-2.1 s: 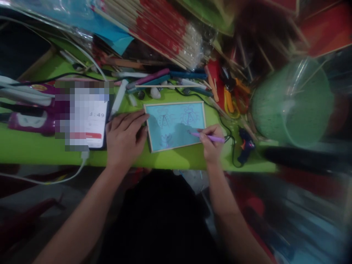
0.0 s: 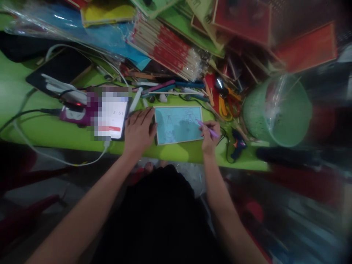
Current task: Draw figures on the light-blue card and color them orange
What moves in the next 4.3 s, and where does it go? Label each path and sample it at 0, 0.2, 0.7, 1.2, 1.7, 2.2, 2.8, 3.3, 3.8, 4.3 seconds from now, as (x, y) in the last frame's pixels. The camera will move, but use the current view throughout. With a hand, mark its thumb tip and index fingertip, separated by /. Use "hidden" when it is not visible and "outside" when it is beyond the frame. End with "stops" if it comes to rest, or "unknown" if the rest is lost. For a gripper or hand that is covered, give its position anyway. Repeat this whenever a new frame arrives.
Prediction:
purple pen: (208, 130) (209, 130) (205, 132) (205, 132) (203, 133) (202, 132) (201, 131) (203, 133) (204, 132) (206, 135)
right hand: (204, 125)/(204, 125) (204, 126)/(203, 126) (198, 128)/(201, 130) (196, 130)/(196, 128) (195, 130)/(198, 131) (194, 130)/(197, 132) (195, 128)/(197, 130) (197, 129)/(199, 132) (198, 128)/(200, 131) (199, 131)/(201, 133)

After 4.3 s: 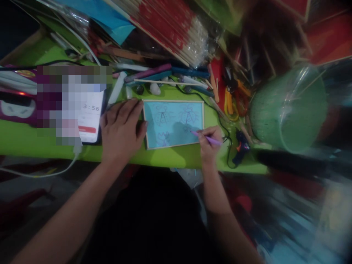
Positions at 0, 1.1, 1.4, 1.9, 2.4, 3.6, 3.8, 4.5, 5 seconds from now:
purple pen: (208, 139) (207, 140) (206, 139) (205, 139) (202, 139) (200, 136) (203, 137) (206, 139) (207, 141)
right hand: (199, 133)/(202, 136) (198, 136)/(201, 138) (197, 135)/(199, 138) (196, 135)/(199, 138) (193, 136)/(196, 138) (192, 133)/(195, 135) (195, 133)/(197, 135) (197, 135)/(200, 138) (198, 138)/(201, 142)

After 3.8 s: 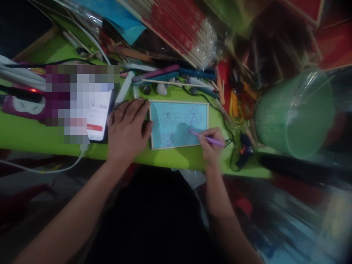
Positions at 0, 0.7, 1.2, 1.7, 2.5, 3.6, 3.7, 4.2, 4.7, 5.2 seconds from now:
purple pen: (208, 139) (211, 141) (212, 143) (215, 144) (212, 145) (210, 145) (210, 145) (206, 146) (211, 147) (214, 146)
right hand: (200, 134)/(202, 137) (202, 136)/(205, 140) (203, 140)/(206, 143) (208, 141)/(210, 144) (204, 141)/(207, 143) (201, 141)/(205, 144) (200, 142)/(204, 143) (196, 144)/(200, 145) (203, 143)/(207, 146) (206, 142)/(209, 145)

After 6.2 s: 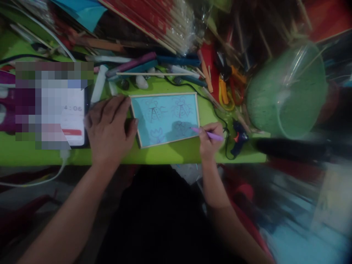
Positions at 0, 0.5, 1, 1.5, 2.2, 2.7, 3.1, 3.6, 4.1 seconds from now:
purple pen: (208, 134) (206, 136) (203, 140) (200, 141) (205, 140) (210, 128) (203, 123) stops
right hand: (201, 128)/(203, 132) (198, 132)/(202, 136) (194, 136)/(198, 139) (191, 139)/(196, 141) (196, 136)/(200, 139) (206, 123)/(204, 114) (201, 119)/(200, 111) (200, 117)/(201, 110) (199, 117)/(202, 110)

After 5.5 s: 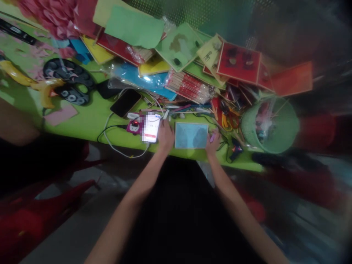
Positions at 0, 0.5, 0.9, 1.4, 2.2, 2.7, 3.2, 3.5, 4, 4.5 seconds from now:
purple pen: (212, 138) (213, 138) (213, 138) (201, 135) (188, 136) (191, 135) (188, 135) (179, 117) (169, 115) (169, 115)
small translucent pen cap: hidden hidden hidden (174, 135) (173, 140) (176, 140) (175, 140) (172, 124) hidden hidden
left hand: (169, 126)/(168, 119) (169, 121)/(173, 118) (171, 123)/(174, 123) (176, 136)/(175, 133) (175, 141)/(176, 137) (176, 141)/(177, 138) (175, 139)/(176, 136) (171, 142)/(171, 136) (172, 142)/(174, 136) (175, 136)/(174, 128)
right hand: (209, 134)/(211, 131) (209, 134)/(211, 131) (209, 134)/(211, 130) (198, 131)/(196, 134) (183, 135)/(185, 134) (190, 132)/(190, 133) (186, 133)/(188, 133) (176, 116)/(178, 117) (197, 122)/(199, 117) (222, 148)/(221, 142)

